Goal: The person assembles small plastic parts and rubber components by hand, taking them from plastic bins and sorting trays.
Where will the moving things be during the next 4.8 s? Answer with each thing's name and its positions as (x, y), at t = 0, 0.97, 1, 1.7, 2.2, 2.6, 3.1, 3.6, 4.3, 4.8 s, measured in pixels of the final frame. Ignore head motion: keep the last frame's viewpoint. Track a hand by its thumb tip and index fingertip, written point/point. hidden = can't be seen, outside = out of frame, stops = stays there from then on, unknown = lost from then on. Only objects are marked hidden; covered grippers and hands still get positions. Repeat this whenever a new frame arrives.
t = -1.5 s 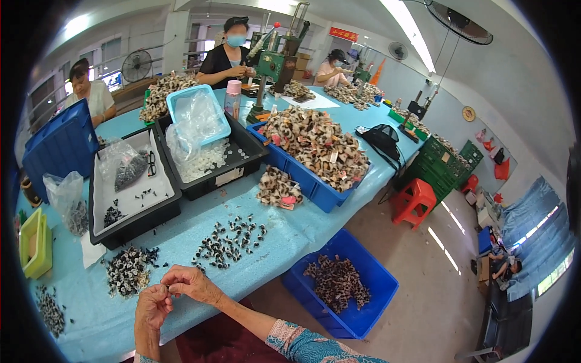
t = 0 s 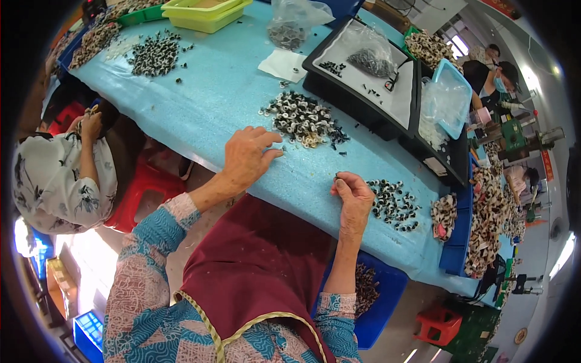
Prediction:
small black plastic pin: hidden hidden hidden hidden hidden hidden hidden (345, 155) (343, 163) (336, 163)
left hand: (275, 151)/(275, 145) (328, 163)/(326, 163) (328, 162)/(326, 163) (316, 157)/(318, 144) (319, 162)/(321, 148) (321, 159)/(324, 148) (319, 164)/(323, 155) (301, 152)/(303, 151) (321, 138)/(321, 135) (300, 147)/(307, 145)
right hand: (339, 181)/(340, 175) (331, 180)/(333, 175) (331, 179)/(333, 175) (335, 174)/(334, 166) (339, 176)/(336, 167) (337, 173)/(334, 168) (372, 177)/(372, 175) (346, 160)/(348, 157) (343, 167)/(344, 161) (335, 168)/(337, 163)

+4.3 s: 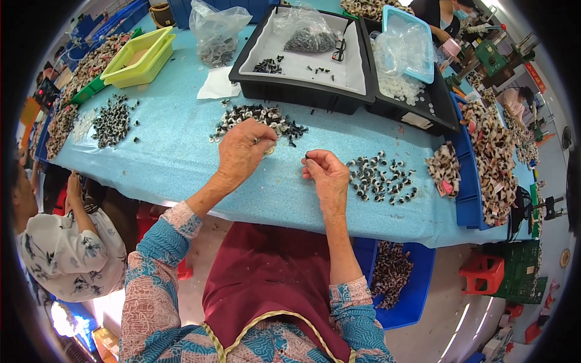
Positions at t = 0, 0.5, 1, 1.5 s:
left hand: (272, 143)/(271, 140) (256, 159)/(261, 155) (263, 152)/(266, 149) (264, 147)/(267, 147)

